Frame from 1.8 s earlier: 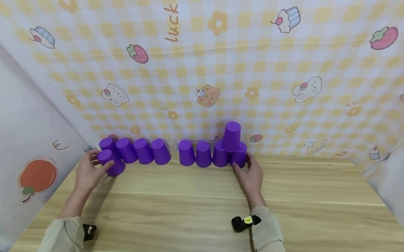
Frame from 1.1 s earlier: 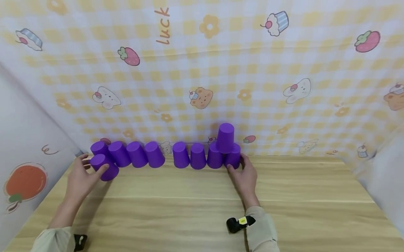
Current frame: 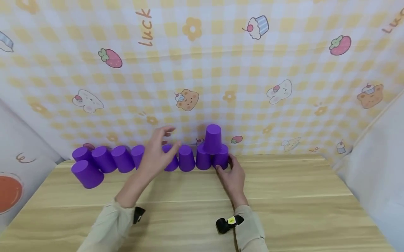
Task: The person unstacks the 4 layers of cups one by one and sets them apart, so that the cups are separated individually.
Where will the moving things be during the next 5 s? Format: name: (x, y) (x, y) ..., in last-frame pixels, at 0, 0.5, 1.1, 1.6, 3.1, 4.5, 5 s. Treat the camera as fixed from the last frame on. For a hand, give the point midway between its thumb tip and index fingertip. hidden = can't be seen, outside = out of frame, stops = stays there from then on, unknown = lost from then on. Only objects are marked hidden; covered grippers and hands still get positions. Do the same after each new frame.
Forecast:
purple plastic cup: (213, 139) (213, 139) (213, 139) (212, 137) (180, 139) (155, 148) (147, 151)
left hand: (173, 135) (201, 134) (213, 129) (211, 129) (178, 131) (152, 139) (143, 143)

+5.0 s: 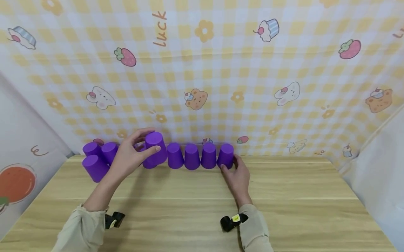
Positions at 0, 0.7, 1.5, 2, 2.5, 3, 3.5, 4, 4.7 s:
purple plastic cup: (156, 148) (145, 153) (137, 156) (129, 159) (122, 163) (119, 167) (119, 169) (119, 169) (115, 168)
left hand: (154, 139) (139, 144) (130, 149) (123, 152) (115, 157) (112, 160) (111, 162) (109, 163) (104, 160)

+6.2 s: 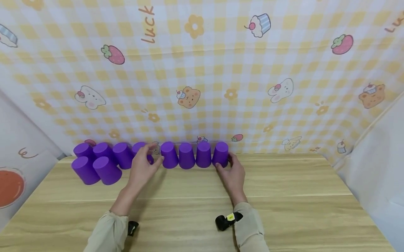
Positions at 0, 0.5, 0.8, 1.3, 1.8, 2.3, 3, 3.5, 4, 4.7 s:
purple plastic cup: (169, 155) (169, 155) (169, 154) (167, 156) (159, 163) (147, 166) (136, 171) (132, 170) (130, 171) (128, 171)
left hand: (156, 151) (162, 148) (165, 149) (164, 150) (154, 156) (142, 162) (129, 166) (125, 165) (122, 166) (119, 167)

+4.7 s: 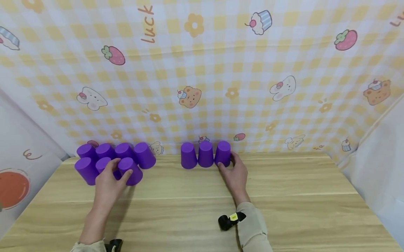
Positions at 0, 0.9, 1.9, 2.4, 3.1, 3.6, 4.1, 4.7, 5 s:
purple plastic cup: (189, 155) (189, 155) (189, 155) (189, 155) (188, 156) (187, 156) (177, 165) (156, 171) (147, 173)
left hand: (121, 167) (119, 164) (142, 160) (178, 153) (186, 147) (185, 150) (174, 158) (151, 165) (140, 168)

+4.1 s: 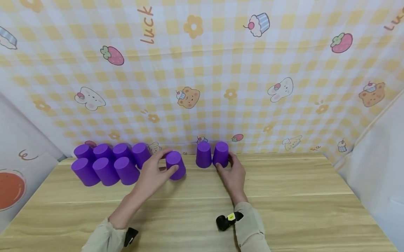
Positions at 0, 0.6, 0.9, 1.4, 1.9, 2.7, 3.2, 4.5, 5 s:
purple plastic cup: (175, 165) (155, 171) (145, 173) (120, 181) (102, 187) (90, 190) (90, 186) stops
left hand: (173, 159) (150, 165) (138, 169) (111, 175) (91, 180) (78, 185) (77, 182) (180, 147) (201, 145)

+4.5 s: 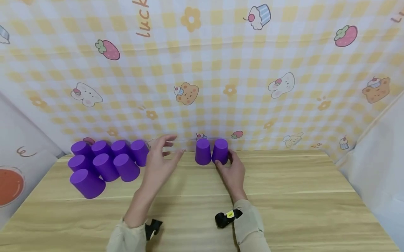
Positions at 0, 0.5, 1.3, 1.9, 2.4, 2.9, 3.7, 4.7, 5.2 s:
purple plastic cup: (203, 152) (203, 152) (201, 152) (191, 153) (176, 151) (174, 153) (126, 166) (104, 181) (109, 181)
left hand: (178, 144) (200, 143) (198, 145) (187, 145) (172, 145) (169, 148) (117, 162) (97, 173) (99, 177)

